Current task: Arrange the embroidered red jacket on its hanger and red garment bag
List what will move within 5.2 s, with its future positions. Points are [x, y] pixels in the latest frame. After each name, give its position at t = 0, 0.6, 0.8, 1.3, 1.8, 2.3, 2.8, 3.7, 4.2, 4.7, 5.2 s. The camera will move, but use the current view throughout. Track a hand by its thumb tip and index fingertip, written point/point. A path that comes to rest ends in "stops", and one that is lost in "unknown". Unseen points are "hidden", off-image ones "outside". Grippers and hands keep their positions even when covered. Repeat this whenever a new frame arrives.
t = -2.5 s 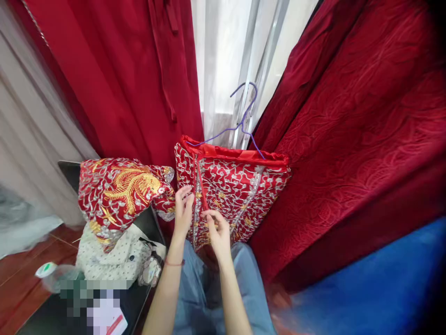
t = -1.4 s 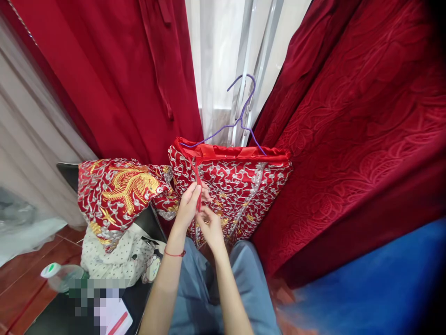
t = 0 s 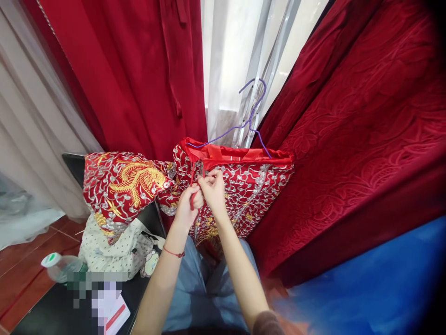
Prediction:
embroidered red skirt with drawstring: [231, 194] [229, 198] [227, 195] [230, 192] [234, 189] [226, 190] [230, 179] [233, 187] [227, 192] stops
left hand: [201, 186]/[191, 197] [202, 187]/[198, 182] [202, 182]/[204, 186] [184, 155]/[183, 154] [201, 150]/[202, 155] [191, 145]/[192, 140] [187, 123]/[187, 130] [201, 149]/[200, 152] [187, 157]/[188, 155] [187, 134]/[192, 138] [210, 160]/[208, 158]
right hand: [198, 175]/[206, 174] [213, 182]/[211, 184] [229, 177]/[228, 181] [253, 179]/[255, 178] [203, 155]/[202, 154] [268, 163]/[271, 155] [288, 138]/[285, 141] [205, 158]/[207, 154] [210, 152]/[213, 160] [212, 139]/[204, 143] [202, 154]/[197, 153]

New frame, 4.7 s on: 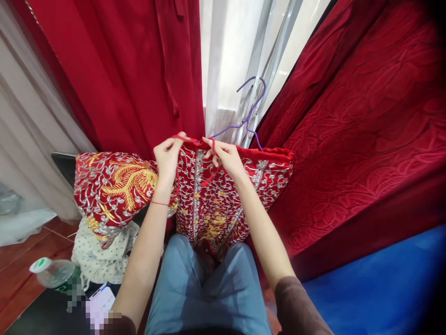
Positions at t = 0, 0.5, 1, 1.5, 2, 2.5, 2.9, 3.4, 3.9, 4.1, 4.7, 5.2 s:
embroidered red skirt with drawstring: [224, 194] [229, 197] [232, 197] [233, 197] [235, 194] [233, 196] [235, 202] [235, 207] [242, 203] stops
left hand: [183, 136]/[189, 139] [208, 163]/[205, 160] [189, 140]/[190, 146] [180, 137]/[181, 142] [175, 137]/[174, 141] [184, 141]/[193, 133] [193, 140]/[185, 144] [184, 139]/[182, 142] [197, 127]/[198, 132] [194, 130]/[194, 138] [187, 146]/[187, 147] [188, 150]/[186, 151]
right hand: [209, 141]/[201, 145] [199, 156]/[194, 155] [213, 145]/[210, 146] [224, 144]/[221, 144] [233, 147]/[228, 145] [253, 152]/[257, 147] [281, 155]/[281, 152] [277, 156]/[274, 159] [295, 146]/[285, 158] [289, 153]/[285, 162] [288, 171]/[281, 169] [283, 166]/[284, 153]

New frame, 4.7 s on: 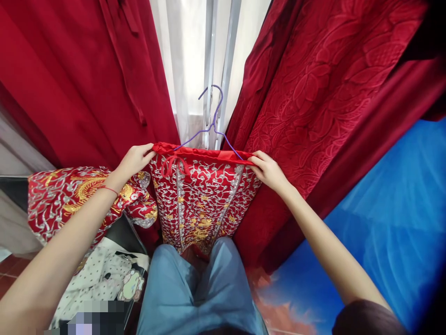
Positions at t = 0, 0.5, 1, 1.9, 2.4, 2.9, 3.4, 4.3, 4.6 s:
embroidered red skirt with drawstring: [203, 195] [202, 196] [217, 191] [217, 191] [217, 191] [217, 191] [217, 191] [198, 198] [201, 199]
red jacket with gold embroidery: [84, 194] [84, 194] [97, 203] [162, 197] [206, 238] [198, 239] [187, 235] [119, 184] [135, 187]
left hand: [157, 152]/[159, 154] [158, 156]/[158, 157] [72, 183]/[38, 197] [146, 153]/[152, 148] [189, 190]/[190, 186] [192, 200]/[187, 199] [177, 202]/[173, 191] [121, 114]/[88, 119] [125, 121]/[103, 117]
right hand: [250, 165]/[245, 164] [246, 161]/[245, 150] [202, 175]/[203, 160] [191, 158]/[190, 161] [205, 190]/[202, 190] [216, 205]/[222, 208] [207, 230]/[206, 231] [160, 161]/[167, 162] [164, 164]/[175, 171]

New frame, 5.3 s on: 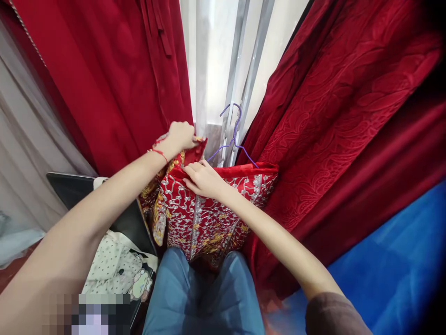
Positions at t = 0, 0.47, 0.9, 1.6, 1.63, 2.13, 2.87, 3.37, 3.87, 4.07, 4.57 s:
embroidered red skirt with drawstring: [215, 212] [213, 209] [215, 207] [227, 217] stops
red jacket with gold embroidery: [159, 191] [159, 194] [183, 149] [190, 156] [190, 156] [181, 154] [183, 148] [172, 160] [167, 181] [174, 167] [186, 187]
purple wire hanger: [233, 140] [233, 140] [223, 139] [229, 139] [229, 139] [229, 139] [228, 139] [226, 140] [229, 140] [231, 141] [231, 137]
left hand: [198, 141]/[187, 133] [203, 157]/[189, 152] [208, 136]/[195, 128] [218, 151]/[207, 150] [218, 151]/[207, 150] [189, 148]/[187, 133] [174, 147]/[174, 146] [163, 161]/[159, 160] [169, 162]/[168, 161] [164, 174]/[163, 170] [211, 193]/[210, 193]
right hand: [182, 178]/[184, 175] [252, 157]/[248, 162] [221, 164]/[231, 173] [214, 149]/[225, 167] [214, 152]/[226, 167] [218, 163]/[225, 168] [220, 165]/[230, 168] [219, 166]/[231, 170] [224, 160]/[234, 168] [225, 160]/[233, 168] [235, 150]/[237, 161]

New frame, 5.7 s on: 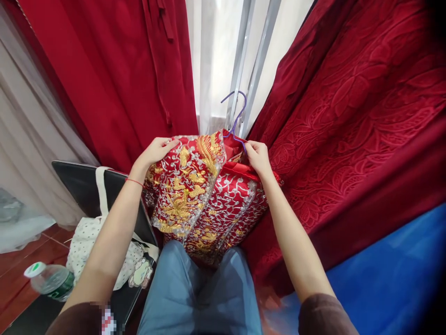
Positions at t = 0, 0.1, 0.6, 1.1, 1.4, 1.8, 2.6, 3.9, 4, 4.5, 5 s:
red jacket with gold embroidery: [187, 181] [188, 184] [188, 184] [187, 185] [186, 191] [183, 191] [181, 186] [178, 192] [177, 191] [186, 175] [187, 177]
left hand: [177, 142]/[173, 153] [179, 158]/[177, 161] [209, 165]/[198, 153] [229, 147]/[216, 146] [225, 140]/[212, 150] [221, 141]/[209, 151] [213, 141]/[199, 149] [214, 145]/[207, 142] [227, 154]/[221, 137] [249, 165]/[246, 166] [258, 174]/[250, 162]
right hand: [243, 144]/[249, 154] [243, 145]/[246, 155] [242, 145]/[248, 154] [240, 149]/[241, 158] [239, 150]/[241, 156] [250, 160]/[252, 160] [266, 172]/[269, 168] [285, 189]/[280, 188] [283, 186]/[279, 187] [269, 184]/[276, 187] [279, 177]/[281, 184]

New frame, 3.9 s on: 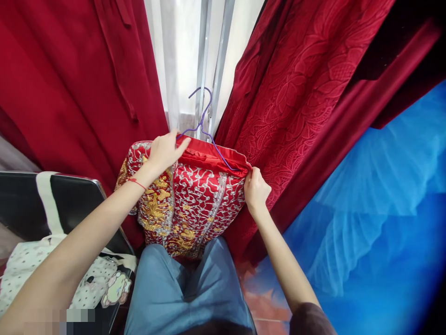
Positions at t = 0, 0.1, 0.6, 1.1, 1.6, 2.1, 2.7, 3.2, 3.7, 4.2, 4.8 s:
embroidered red skirt with drawstring: [201, 200] [201, 200] [207, 199] [208, 201] [210, 199] [202, 200] [195, 184] stops
red jacket with gold embroidery: [155, 188] [154, 188] [162, 170] [163, 172] [164, 172] [169, 172] [174, 181] [178, 180] [191, 186] [194, 182] [200, 189]
left hand: [189, 138]/[181, 135] [202, 145]/[195, 130] [222, 155]/[219, 156] [230, 163]/[222, 153] [228, 166]/[222, 154] [224, 156]/[223, 139] [216, 210]/[218, 195] [220, 199]/[214, 181] [200, 215]/[204, 207] [201, 232]/[201, 229] [178, 237]/[176, 231]
right hand: [251, 173]/[248, 173] [250, 171]/[247, 173] [239, 170]/[245, 173] [246, 163]/[248, 169] [250, 201]/[248, 204] [222, 206]/[221, 212] [212, 221]/[209, 219] [235, 234]/[236, 251] [207, 233]/[206, 231] [215, 221]/[213, 224] [227, 222]/[227, 221]

